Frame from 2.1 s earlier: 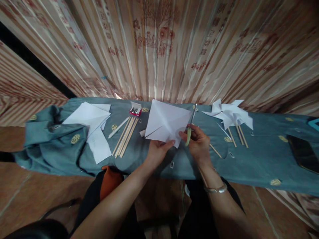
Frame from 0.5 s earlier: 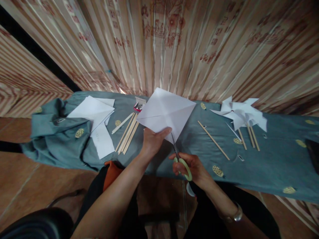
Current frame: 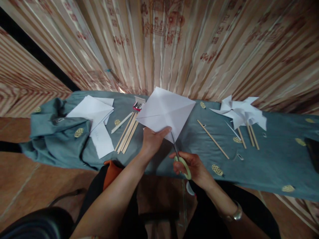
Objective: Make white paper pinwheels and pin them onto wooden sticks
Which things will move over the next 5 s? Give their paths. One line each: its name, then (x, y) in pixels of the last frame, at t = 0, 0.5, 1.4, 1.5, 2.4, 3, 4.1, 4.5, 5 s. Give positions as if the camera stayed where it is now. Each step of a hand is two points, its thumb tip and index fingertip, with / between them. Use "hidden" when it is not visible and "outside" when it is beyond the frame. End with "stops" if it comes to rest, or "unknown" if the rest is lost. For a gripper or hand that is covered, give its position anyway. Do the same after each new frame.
white creased paper square: (165, 114) (165, 114) (165, 115) (167, 115) (169, 115) (171, 116) (174, 119) stops
left hand: (171, 127)/(166, 121) (171, 127)/(166, 124) (166, 123)/(167, 126) (167, 123)/(167, 128) (168, 124)/(167, 131) (169, 125)/(169, 130) (173, 128)/(170, 130) (174, 129)/(170, 133) (172, 129)/(170, 128)

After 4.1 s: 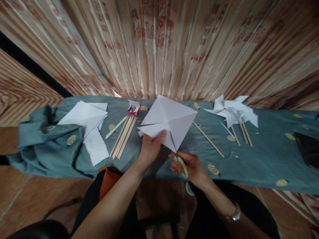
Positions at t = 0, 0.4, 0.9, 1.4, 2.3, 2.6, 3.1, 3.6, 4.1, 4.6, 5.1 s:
white creased paper square: (167, 121) (168, 122) (167, 122) (171, 124) (172, 125) (172, 125) (171, 126) (165, 121) (173, 132) (181, 143) (182, 126)
green-handled scissors: (177, 156) (177, 156) (178, 155) (179, 155) (180, 155) (180, 155) (180, 155) (177, 157) (220, 135) (209, 138) (211, 130)
left hand: (167, 131)/(164, 133) (168, 132)/(164, 136) (166, 132)/(164, 131) (170, 134)/(167, 131) (171, 135)/(168, 134) (171, 136)/(168, 132) (171, 136)/(167, 133) (165, 131)/(162, 126) (170, 140)/(166, 132) (176, 146)/(173, 145) (179, 137)/(179, 134)
right hand: (169, 164)/(170, 159) (168, 164)/(168, 159) (168, 164)/(169, 160) (170, 162)/(171, 158) (171, 162)/(173, 162) (171, 162)/(173, 162) (170, 161)/(173, 161) (168, 166)/(170, 160) (218, 136)/(206, 135) (196, 146)/(197, 142) (195, 134)/(196, 129)

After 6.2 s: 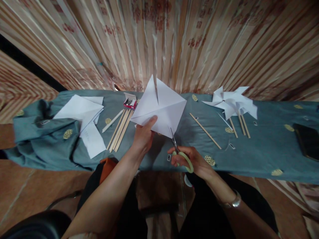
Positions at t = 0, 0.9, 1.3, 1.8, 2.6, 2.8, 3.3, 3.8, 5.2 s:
white creased paper square: (159, 108) (161, 109) (160, 109) (160, 109) (162, 112) (162, 112) (166, 115) (168, 117) (171, 119)
left hand: (158, 116)/(153, 111) (159, 117)/(156, 111) (158, 117)/(155, 112) (159, 117)/(154, 112) (162, 119)/(156, 113) (164, 121)/(157, 113) (168, 125)/(161, 118) (169, 126)/(163, 120) (171, 129)/(166, 121)
right hand: (171, 157)/(169, 156) (171, 157)/(169, 155) (169, 160)/(170, 156) (169, 158)/(170, 154) (169, 157)/(170, 153) (169, 157)/(171, 153) (169, 156)/(170, 151) (169, 155)/(171, 152) (170, 151)/(175, 147)

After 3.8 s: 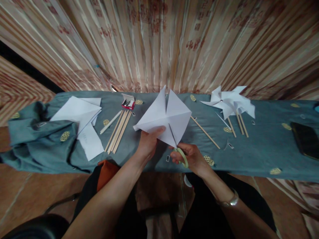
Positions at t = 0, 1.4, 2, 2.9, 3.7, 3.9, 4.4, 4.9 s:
white creased paper square: (166, 118) (169, 119) (168, 119) (164, 117) (173, 136) (172, 134) (175, 123) (159, 119)
green-handled scissors: (177, 147) (179, 146) (178, 146) (177, 147) (204, 128) (199, 129) (202, 121) (185, 129)
left hand: (167, 126)/(161, 121) (170, 130)/(164, 122) (168, 129)/(162, 122) (165, 126)/(159, 120) (169, 145)/(170, 136) (166, 139)/(169, 135) (157, 125)/(166, 125) (161, 127)/(155, 121)
right hand: (168, 156)/(170, 153) (169, 152)/(173, 148) (168, 153)/(171, 148) (169, 155)/(170, 148) (193, 137)/(194, 128) (188, 139)/(190, 135) (186, 127)/(192, 121) (173, 136)/(176, 132)

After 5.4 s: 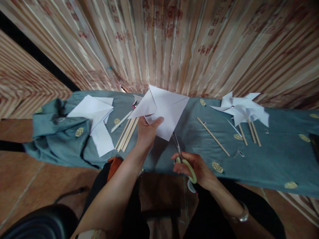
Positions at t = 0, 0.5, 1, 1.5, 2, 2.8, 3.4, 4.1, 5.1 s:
white creased paper square: (161, 110) (167, 112) (168, 113) (168, 113) (167, 113) (168, 114) (168, 114) (169, 116) (172, 120)
left hand: (164, 117)/(156, 109) (171, 120)/(164, 116) (171, 120)/(163, 113) (171, 120)/(163, 112) (170, 120)/(164, 114) (170, 121)/(164, 116) (170, 121)/(164, 117) (169, 125)/(165, 119) (173, 128)/(168, 124)
right hand: (173, 166)/(171, 162) (173, 163)/(172, 161) (173, 162)/(173, 160) (173, 163)/(172, 160) (172, 163)/(172, 160) (170, 162)/(171, 158) (169, 162)/(172, 157) (170, 159)/(172, 156) (171, 158)/(172, 155)

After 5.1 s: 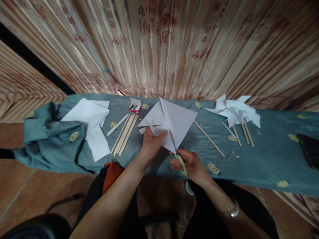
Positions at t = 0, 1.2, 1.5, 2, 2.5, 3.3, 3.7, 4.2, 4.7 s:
white creased paper square: (168, 123) (170, 126) (169, 126) (169, 127) (169, 128) (180, 146) (178, 147) (174, 146) (174, 146)
green-handled scissors: (177, 155) (178, 154) (178, 154) (178, 154) (178, 154) (204, 139) (203, 133) (204, 136) (204, 136)
left hand: (169, 131)/(165, 127) (169, 135)/(166, 130) (169, 135)/(166, 131) (169, 136)/(165, 132) (169, 136)/(165, 131) (179, 154)/(176, 142) (162, 152)/(162, 135) (179, 163)/(181, 148) (146, 138)/(147, 125)
right hand: (168, 161)/(169, 158) (168, 160)/(172, 157) (168, 160)/(172, 158) (168, 159)/(172, 159) (168, 160)/(172, 158) (206, 146)/(209, 139) (206, 140)/(208, 134) (186, 142)/(180, 141) (180, 140)/(176, 143)

